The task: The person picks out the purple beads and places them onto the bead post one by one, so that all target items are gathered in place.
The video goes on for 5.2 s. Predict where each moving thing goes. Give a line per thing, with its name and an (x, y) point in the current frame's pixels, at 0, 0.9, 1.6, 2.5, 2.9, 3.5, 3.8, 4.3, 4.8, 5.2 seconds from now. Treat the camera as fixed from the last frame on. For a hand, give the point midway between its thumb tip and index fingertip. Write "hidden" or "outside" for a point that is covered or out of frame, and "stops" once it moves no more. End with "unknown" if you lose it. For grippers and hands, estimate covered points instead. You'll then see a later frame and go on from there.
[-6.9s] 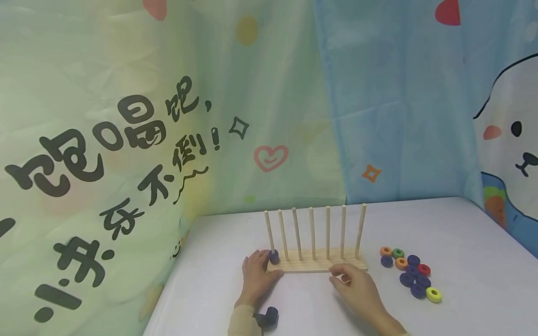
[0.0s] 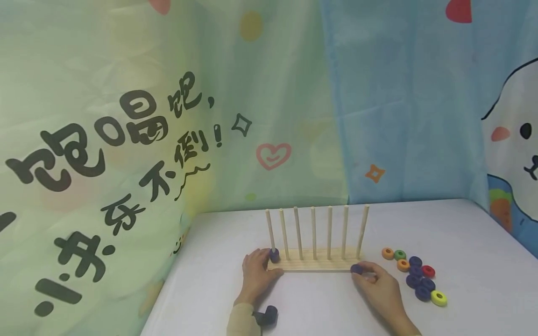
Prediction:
purple bead: (356, 269) (343, 270) (331, 272) (322, 266) (320, 261) (312, 254) (309, 252) (303, 246) (297, 240) (293, 234)
right hand: (359, 265) (345, 268) (334, 269) (325, 263) (323, 259) (315, 252) (313, 249) (306, 245) (300, 238) (297, 232)

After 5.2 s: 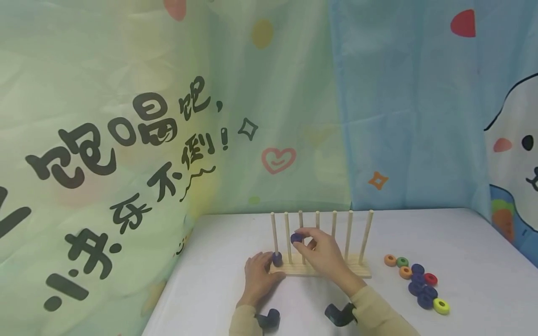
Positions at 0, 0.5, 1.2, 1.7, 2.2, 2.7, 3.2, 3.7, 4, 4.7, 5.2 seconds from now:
purple bead: (296, 238) (290, 233) (277, 226) (274, 215) (273, 210) (272, 212) (273, 215) (273, 218) (276, 250) stops
right hand: (301, 236) (295, 232) (283, 225) (282, 215) (279, 209) (278, 210) (278, 214) (278, 216) (279, 216) (283, 220) (292, 237)

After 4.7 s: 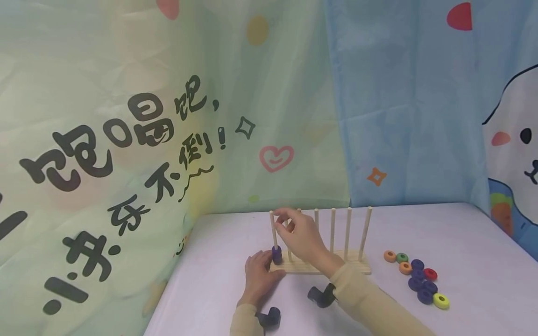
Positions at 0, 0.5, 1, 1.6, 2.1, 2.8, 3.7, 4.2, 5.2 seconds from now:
right hand: (281, 218) (291, 235) (301, 247) (313, 261) (327, 269) (339, 270) (361, 265) (377, 262) (408, 270)

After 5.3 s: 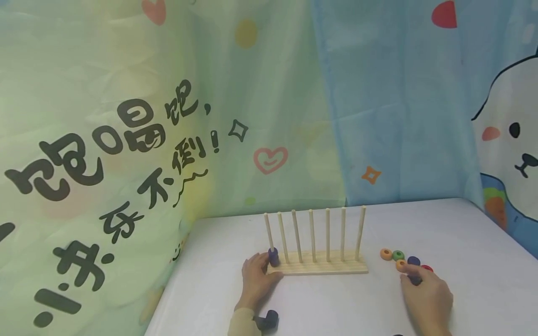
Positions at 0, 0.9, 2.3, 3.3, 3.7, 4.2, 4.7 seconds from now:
purple bead: (414, 280) (412, 280) (406, 279) (392, 275) (387, 276) (382, 275) (365, 280)
right hand: (407, 269) (420, 277) (411, 277) (396, 272) (390, 272) (384, 272) (367, 276)

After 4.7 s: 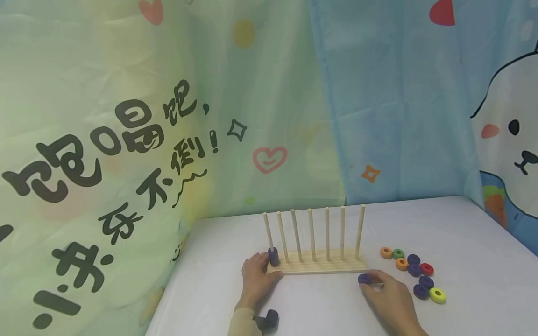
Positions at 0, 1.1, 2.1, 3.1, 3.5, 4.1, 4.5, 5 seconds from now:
purple bead: (365, 279) (345, 285) (330, 285) (314, 263) (305, 257) (294, 246) (291, 242) (287, 232)
right hand: (367, 275) (347, 280) (333, 279) (318, 259) (309, 254) (299, 244) (297, 241) (292, 231)

